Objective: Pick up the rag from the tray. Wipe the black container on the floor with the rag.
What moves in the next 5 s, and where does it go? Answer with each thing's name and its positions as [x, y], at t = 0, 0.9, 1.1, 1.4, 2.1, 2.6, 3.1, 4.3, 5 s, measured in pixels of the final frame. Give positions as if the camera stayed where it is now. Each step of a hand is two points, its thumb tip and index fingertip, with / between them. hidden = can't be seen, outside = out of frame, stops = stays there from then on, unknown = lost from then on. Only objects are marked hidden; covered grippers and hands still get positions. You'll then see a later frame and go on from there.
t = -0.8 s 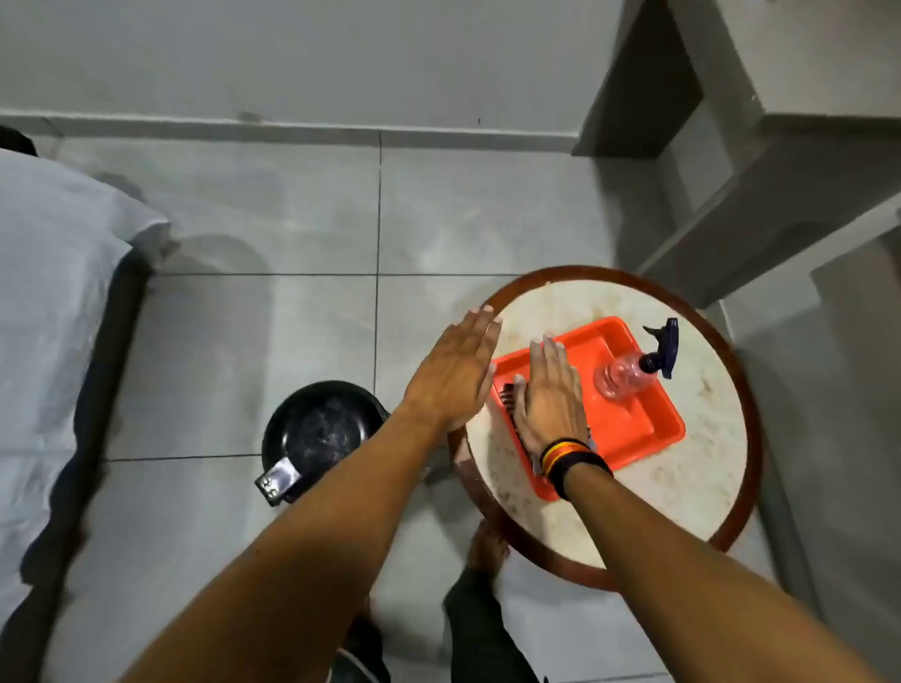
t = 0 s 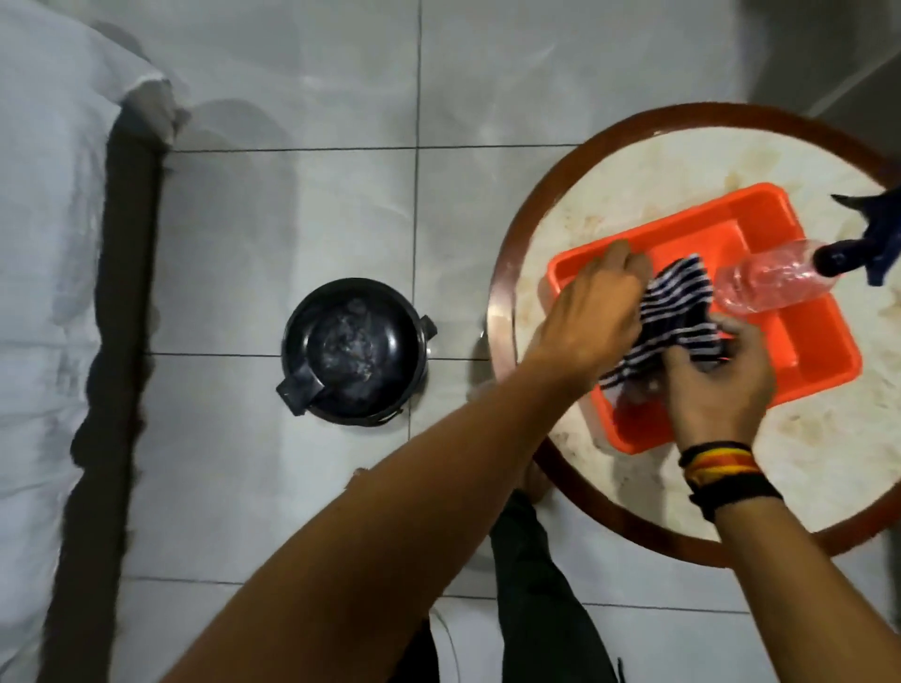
black and white striped rag: [667, 324] [338, 371] [338, 368] [342, 342] [334, 348] [313, 328] [373, 338] [322, 353] [318, 347]
round black container: [353, 352] [353, 352] [353, 349] [357, 335] [357, 335] [354, 338] [372, 348] [311, 368] [302, 363]
left hand: [618, 298]/[633, 278] [302, 387]/[297, 373] [338, 422]/[278, 358] [343, 412]/[287, 356] [315, 407]/[286, 353] [309, 411]/[284, 363] [328, 408]/[292, 345] [371, 433]/[308, 435] [321, 421]/[270, 338]
right hand: [678, 348]/[701, 315] [361, 339]/[374, 311] [331, 365]/[352, 324] [317, 351]/[336, 313] [322, 379]/[310, 347] [291, 357]/[281, 332] [352, 345]/[367, 313] [324, 385]/[296, 369] [309, 379]/[287, 358]

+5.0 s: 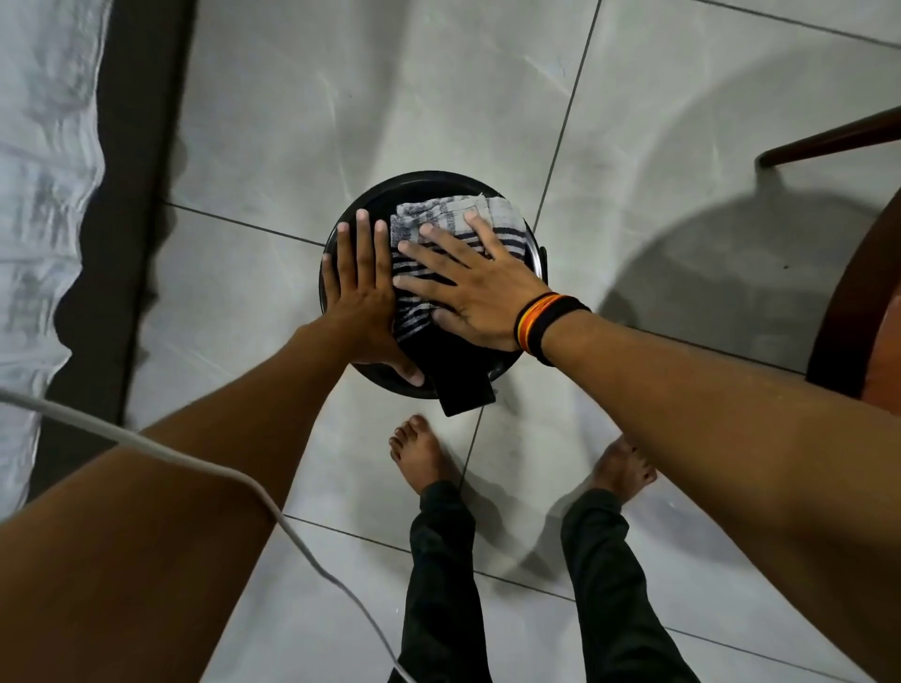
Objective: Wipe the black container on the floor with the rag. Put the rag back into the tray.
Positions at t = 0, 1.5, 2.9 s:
black and white striped rag: [453, 262] [481, 308] outside
round black container: [431, 284] [429, 274] [663, 337]
left hand: [437, 378]/[379, 228] [443, 355]/[375, 222] outside
right hand: [432, 310]/[401, 268] [430, 347]/[436, 289] outside

